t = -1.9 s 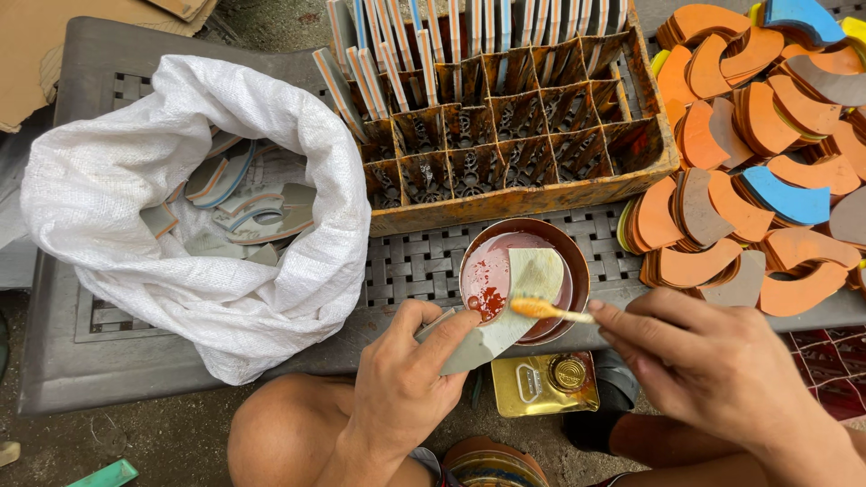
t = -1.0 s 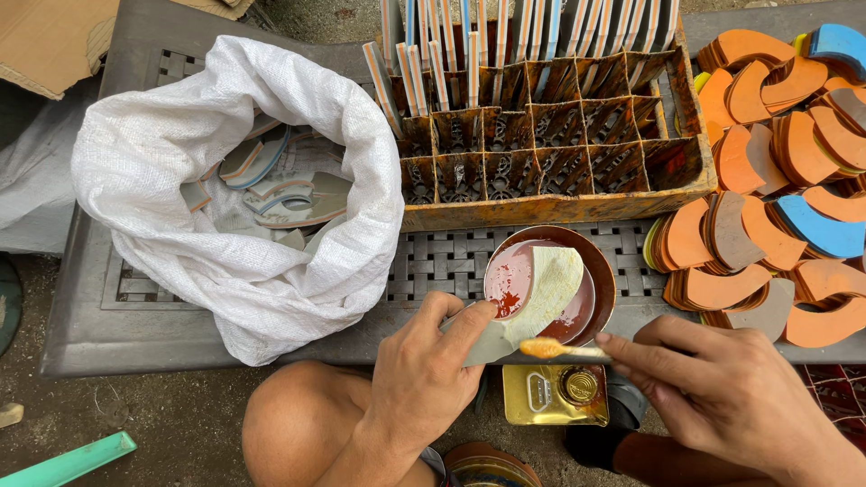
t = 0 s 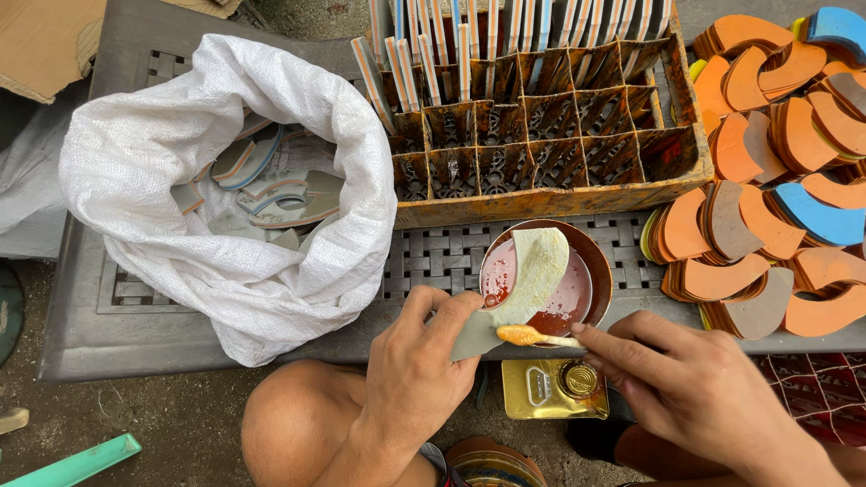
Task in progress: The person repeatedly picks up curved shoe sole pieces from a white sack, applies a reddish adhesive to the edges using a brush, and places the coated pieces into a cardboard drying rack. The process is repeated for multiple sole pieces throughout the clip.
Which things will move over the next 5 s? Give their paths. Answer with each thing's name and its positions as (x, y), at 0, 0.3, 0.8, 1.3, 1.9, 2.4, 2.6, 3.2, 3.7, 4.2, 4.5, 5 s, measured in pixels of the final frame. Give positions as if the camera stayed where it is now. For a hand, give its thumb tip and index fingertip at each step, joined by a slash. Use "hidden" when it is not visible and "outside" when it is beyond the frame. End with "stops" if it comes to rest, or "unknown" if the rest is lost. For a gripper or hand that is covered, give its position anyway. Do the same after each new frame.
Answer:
glue-coated toothbrush: (562, 341) (577, 326) (593, 301) (682, 230) (544, 319) (549, 313) (633, 241) outside outside (851, 174) (828, 218) (820, 219)
curved grey sole piece: (518, 303) (512, 295) (528, 307) (555, 320) (510, 291) (507, 286) (503, 288) (384, 190) outside (448, 21) (442, 49) (450, 64)
left hand: (479, 339)/(474, 296) (472, 332)/(467, 295) (477, 340)/(482, 301) (485, 355)/(497, 311) (511, 327)/(516, 318) (512, 336)/(513, 325) (508, 334)/(514, 321) (348, 272)/(341, 248) (404, 57)/outside (437, 20)/outside (438, 54)/(422, 19) (448, 77)/(437, 39)
right hand: (624, 377)/(592, 330) (617, 360)/(599, 311) (636, 339)/(620, 297) (711, 274)/(713, 242) (582, 350)/(563, 309) (591, 337)/(576, 301) (628, 282)/(637, 248) outside (834, 267)/(849, 244) (830, 262)/(841, 242) (829, 257)/(840, 238) (818, 256)/(829, 240)

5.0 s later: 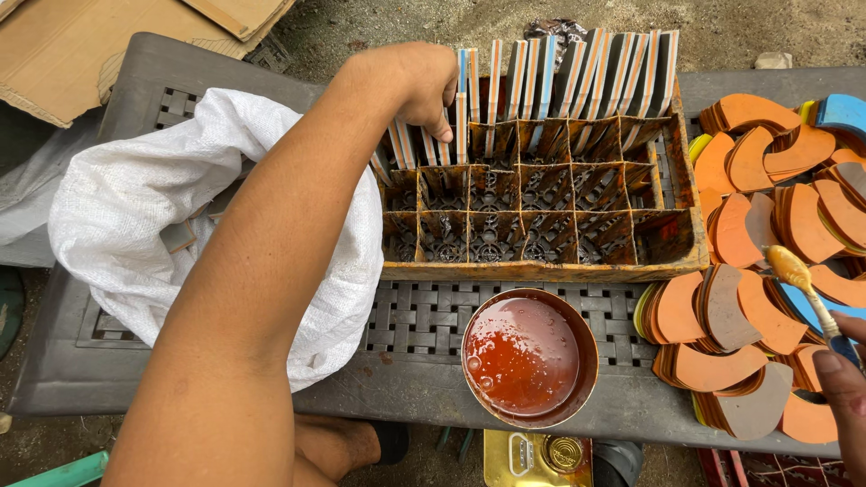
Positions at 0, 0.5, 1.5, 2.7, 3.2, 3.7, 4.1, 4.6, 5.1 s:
glue-coated toothbrush: (820, 311) (810, 310) (737, 328) (515, 351) (526, 403) (521, 414) (515, 433) (752, 392) (510, 393)
curved grey sole piece: hidden hidden hidden (166, 315) (350, 299) (371, 316) (379, 319) (402, 329) (466, 358)
left hand: (444, 146)/(436, 107) (443, 133)/(436, 109) (322, 231)/(310, 232) (112, 384)/(115, 353) (322, 352)/(338, 337) (362, 370)/(366, 356) (374, 369)/(378, 359) (408, 384)/(414, 352) (466, 424)/(471, 399)
right hand: (816, 352)/(830, 334) (806, 349)/(824, 334) (741, 365)/(757, 344) (548, 381)/(534, 353) (569, 431)/(550, 397) (531, 457)/(534, 414) (527, 460)/(524, 438) (732, 437)/(716, 396) (536, 429)/(524, 389)

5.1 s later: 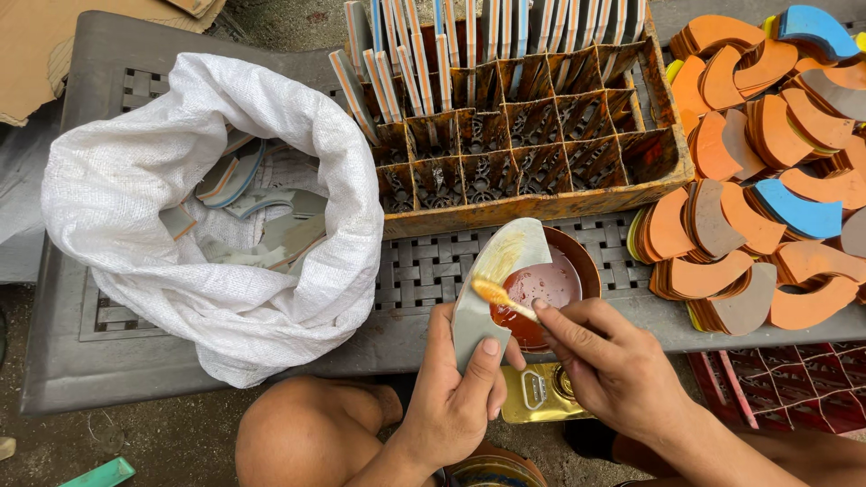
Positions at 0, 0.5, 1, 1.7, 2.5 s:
glue-coated toothbrush: (528, 311) (539, 294) (543, 285) (529, 321) (552, 319)
curved grey sole piece: (483, 281) (482, 280) (474, 273) (485, 294) (499, 301)
left hand: (491, 339)/(492, 321) (493, 341)/(492, 318) (486, 339)/(483, 313) (493, 348)/(488, 333) (503, 353)/(501, 335)
right hand: (556, 342)/(541, 304) (566, 316)/(563, 279) (563, 312)/(567, 273) (572, 348)/(549, 311) (616, 355)/(577, 312)

